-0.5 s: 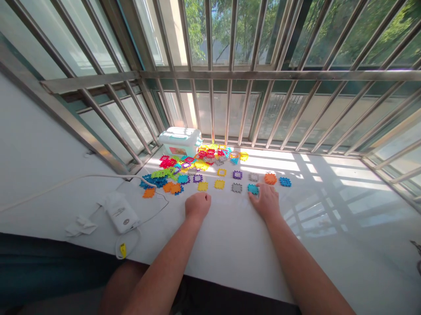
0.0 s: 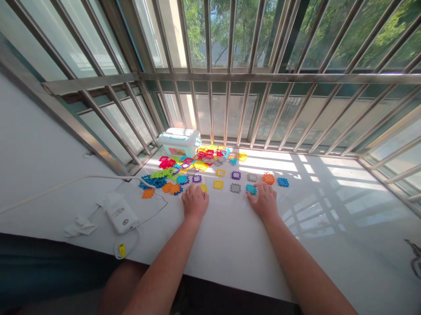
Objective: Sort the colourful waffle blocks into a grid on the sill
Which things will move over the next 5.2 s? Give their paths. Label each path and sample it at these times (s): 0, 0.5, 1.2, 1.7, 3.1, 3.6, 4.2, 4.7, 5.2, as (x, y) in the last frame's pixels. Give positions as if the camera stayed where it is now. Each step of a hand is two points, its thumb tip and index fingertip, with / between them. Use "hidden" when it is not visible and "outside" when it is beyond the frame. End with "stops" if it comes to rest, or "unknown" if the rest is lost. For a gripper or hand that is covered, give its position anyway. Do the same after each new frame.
yellow square waffle block: (203, 188) (208, 194) (210, 197) (217, 185) stops
orange square waffle block: (175, 189) (175, 189) (175, 189) (175, 189) (173, 190) (187, 188) (204, 186) (213, 186) (224, 204)
orange square waffle block: (168, 188) (168, 188) (168, 188) (168, 188) (168, 188) (181, 189) (168, 187) stops
left hand: (203, 194)/(201, 192) (201, 196)/(205, 191) (198, 194)/(202, 191) (200, 193)/(201, 193) (200, 192)/(191, 186) (198, 193)/(197, 186) (204, 192)/(205, 184) (211, 193)/(208, 187) (206, 192)/(205, 191)
right hand: (249, 192)/(254, 188) (219, 205)/(222, 194) (210, 202)/(212, 193) (216, 186)/(222, 182) (214, 186)/(221, 183) (214, 186)/(220, 184) (212, 187)/(216, 185) (217, 189)/(217, 186) (224, 208)/(228, 200)

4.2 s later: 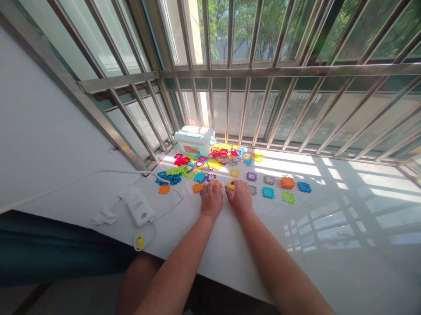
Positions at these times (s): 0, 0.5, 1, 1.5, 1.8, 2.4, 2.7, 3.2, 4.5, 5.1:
orange square waffle block: (219, 186) (228, 186) (239, 205) (245, 199) (295, 178) (290, 181) stops
left hand: (219, 191)/(219, 183) (226, 193)/(223, 186) (221, 192)/(219, 191) (220, 192)/(219, 195) stops
right hand: (227, 187)/(231, 185) (232, 189)/(232, 186) (239, 209)/(243, 202) (246, 205)/(251, 198) (290, 183)/(301, 180) (287, 185)/(297, 181) stops

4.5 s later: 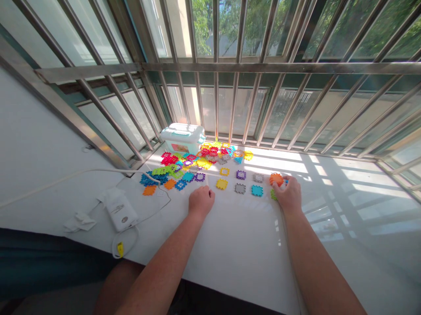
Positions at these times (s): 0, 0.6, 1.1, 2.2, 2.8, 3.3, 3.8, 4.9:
teal square waffle block: (189, 177) (189, 177) (189, 177) (189, 177) (199, 183) (209, 189) (222, 214) (222, 214)
left hand: (209, 191)/(208, 195) (209, 191)/(208, 194) (208, 191)/(207, 191) (206, 189)/(200, 183) (202, 189)/(197, 181) (205, 191)/(210, 189) (205, 188)/(209, 189) (207, 189)/(206, 191)
right hand: (274, 183)/(283, 179) (274, 183)/(282, 178) (276, 186)/(282, 186) (273, 192)/(275, 195) (274, 193)/(275, 196) (273, 193)/(275, 196) (272, 193)/(273, 196) (234, 214)/(228, 209)

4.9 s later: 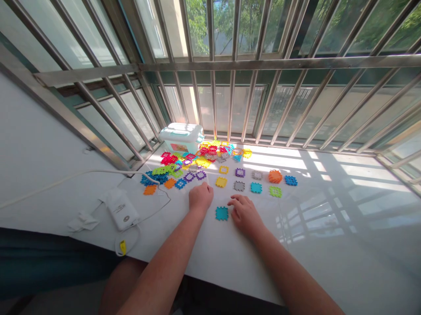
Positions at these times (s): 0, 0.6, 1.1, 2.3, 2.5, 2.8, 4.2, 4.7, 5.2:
teal square waffle block: (222, 213) (225, 208) (229, 210) (254, 186) stops
purple hollow waffle block: (201, 175) (201, 175) (201, 175) (201, 175) (201, 175) (201, 175) (208, 186) (212, 193) (214, 200)
right hand: (234, 211)/(227, 207) (225, 217)/(227, 207) (234, 217)/(230, 205) (255, 191)/(261, 187) (256, 192)/(261, 186) (258, 193)/(261, 185) (257, 191)/(257, 187) (236, 204)/(231, 201) (217, 209)/(215, 202)

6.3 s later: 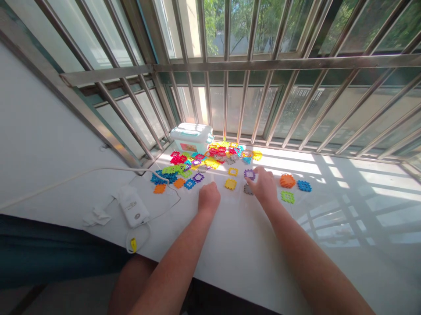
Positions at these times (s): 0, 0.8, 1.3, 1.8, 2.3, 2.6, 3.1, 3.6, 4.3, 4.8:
grey square waffle block: hidden hidden (202, 169) (202, 169) (209, 175) (214, 180) (216, 193) (215, 201) (248, 189) (250, 188)
purple hollow waffle block: (198, 178) (198, 178) (198, 178) (198, 178) (199, 183) (199, 186) (202, 188) stops
left hand: (212, 187)/(215, 190) (212, 188)/(215, 190) (213, 187)/(215, 190) (217, 189)/(217, 188) (211, 179)/(208, 175) (217, 188)/(218, 187) (214, 200)/(217, 196) (215, 206)/(217, 197) (246, 196)/(249, 183) (250, 193)/(253, 181)
right hand: (248, 178)/(253, 173) (248, 176)/(255, 173) (236, 210)/(242, 219) (241, 219)/(243, 228) (241, 218)/(243, 227) stops

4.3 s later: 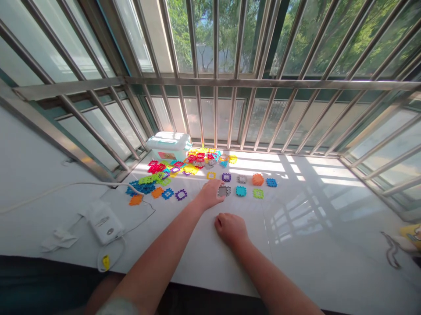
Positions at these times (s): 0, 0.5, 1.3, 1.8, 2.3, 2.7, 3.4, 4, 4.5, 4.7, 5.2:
red waffle block: (178, 164) (178, 164) (178, 164) (178, 166) (179, 168) (179, 169) (206, 211) (205, 212) (205, 212) (205, 212) (223, 225)
left hand: (223, 197)/(224, 185) (227, 194)/(228, 183) (215, 188)/(215, 182) (187, 169)/(184, 169) unknown
right hand: (219, 218)/(221, 224) (219, 218)/(221, 224) (219, 218)/(221, 224) (219, 218)/(221, 225) (219, 218)/(221, 225) (219, 218)/(221, 225) (221, 217)/(222, 220) (236, 210)/(236, 206) (251, 207)/(254, 197) (239, 213)/(238, 202) (221, 235)/(219, 226)

